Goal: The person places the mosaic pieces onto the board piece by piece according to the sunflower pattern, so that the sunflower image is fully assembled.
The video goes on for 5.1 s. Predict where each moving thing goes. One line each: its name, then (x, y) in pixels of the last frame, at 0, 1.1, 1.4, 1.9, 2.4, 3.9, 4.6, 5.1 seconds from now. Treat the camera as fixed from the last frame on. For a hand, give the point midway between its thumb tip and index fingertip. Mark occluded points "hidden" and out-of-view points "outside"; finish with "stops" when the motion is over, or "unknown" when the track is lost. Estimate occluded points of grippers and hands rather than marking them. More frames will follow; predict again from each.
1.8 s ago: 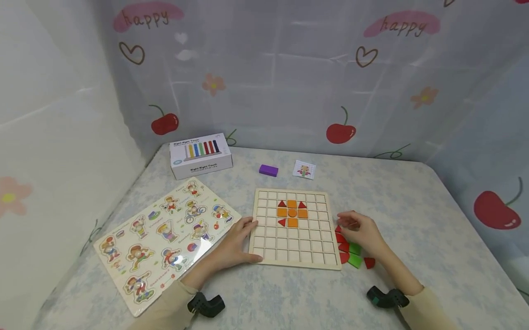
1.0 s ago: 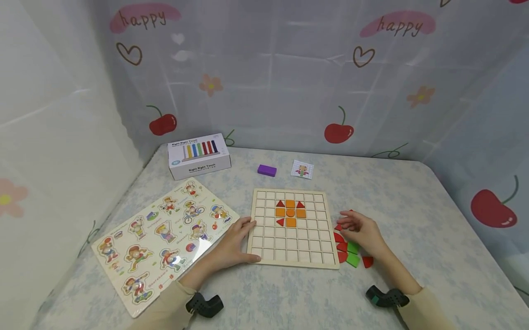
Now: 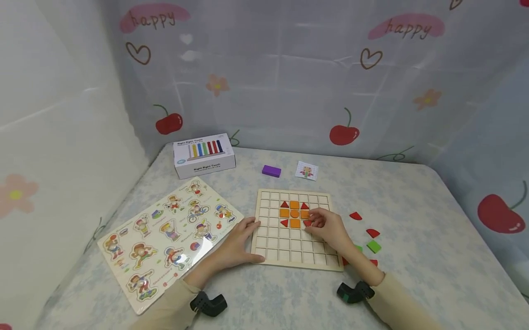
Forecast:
green square tile: (374, 246) (374, 246) (374, 246) (374, 246) (374, 247) (312, 228) (295, 233) (295, 233)
right hand: (308, 221) (307, 223) (307, 224) (327, 219) (370, 236) (309, 226) (294, 232) (298, 230)

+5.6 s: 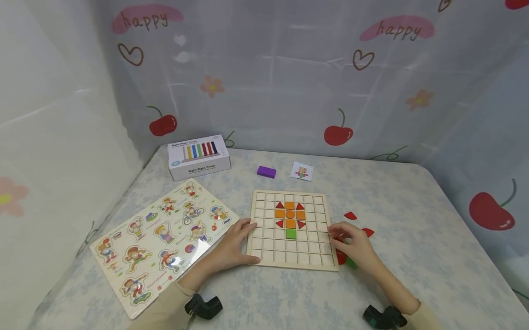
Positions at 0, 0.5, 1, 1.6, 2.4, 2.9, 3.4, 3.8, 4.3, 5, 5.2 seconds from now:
green square tile: (352, 249) (352, 249) (353, 247) (350, 241) (292, 244) stops
green square tile: (351, 264) (351, 264) (351, 264) (351, 264) (351, 264) (351, 264) (352, 263) (353, 261) (355, 263) (324, 249) (300, 253)
right hand: (330, 235) (353, 244) (355, 245) (350, 236) (295, 242) (297, 241) (328, 244) (345, 255) (348, 257) (319, 247) (296, 252)

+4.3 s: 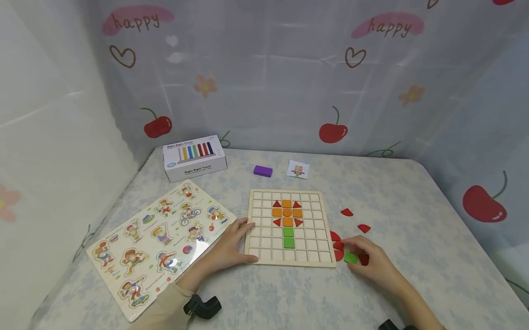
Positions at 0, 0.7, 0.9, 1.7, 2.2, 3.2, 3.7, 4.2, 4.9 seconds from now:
green square tile: (351, 258) (321, 246) (297, 250) (290, 253) stops
red quarter-circle tile: (346, 212) (346, 212) (346, 212) (346, 212) (346, 212) (347, 214) (320, 222) (300, 245) (300, 242)
right hand: (345, 253) (316, 244) (294, 250) (289, 252) (331, 214) (347, 211) (318, 221) (300, 244) (299, 241)

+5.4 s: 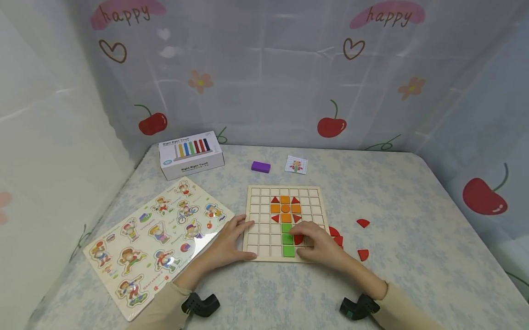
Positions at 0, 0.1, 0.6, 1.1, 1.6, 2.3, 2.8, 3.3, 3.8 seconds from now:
red quarter-circle tile: (363, 223) (363, 223) (363, 223) (363, 223) (362, 223) (308, 224) (298, 229) stops
right hand: (295, 242) (292, 244) (301, 233) (356, 217) (364, 221) (310, 223) (299, 226) (322, 223) (336, 230)

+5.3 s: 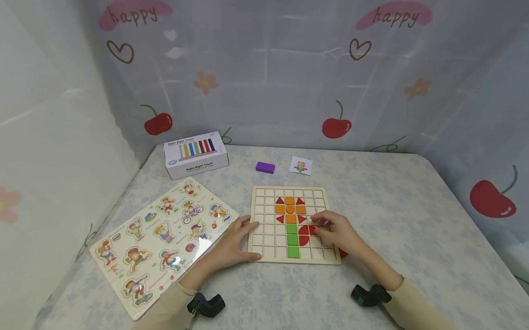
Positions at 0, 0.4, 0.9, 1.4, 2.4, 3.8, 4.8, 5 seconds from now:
red quarter-circle tile: (342, 242) (342, 242) (344, 237) (344, 235) (269, 229) stops
red quarter-circle tile: (368, 258) (368, 258) (368, 258) (368, 258) (368, 258) (368, 258) (363, 248) (352, 242)
right hand: (315, 225) (337, 234) (345, 235) (348, 233) (269, 227) (342, 230) (359, 245) (348, 239)

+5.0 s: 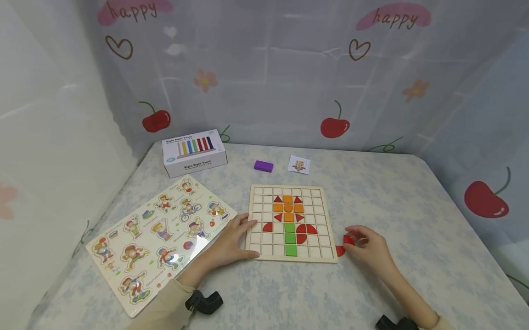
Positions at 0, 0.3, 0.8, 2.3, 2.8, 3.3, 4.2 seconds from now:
red quarter-circle tile: (349, 240) (309, 231) (277, 227) stops
red quarter-circle tile: (340, 250) (340, 250) (340, 250) (344, 244) (339, 241) (284, 238) (279, 238)
right hand: (345, 237) (306, 227) (276, 224) (345, 243) (341, 239) (286, 238) (277, 238)

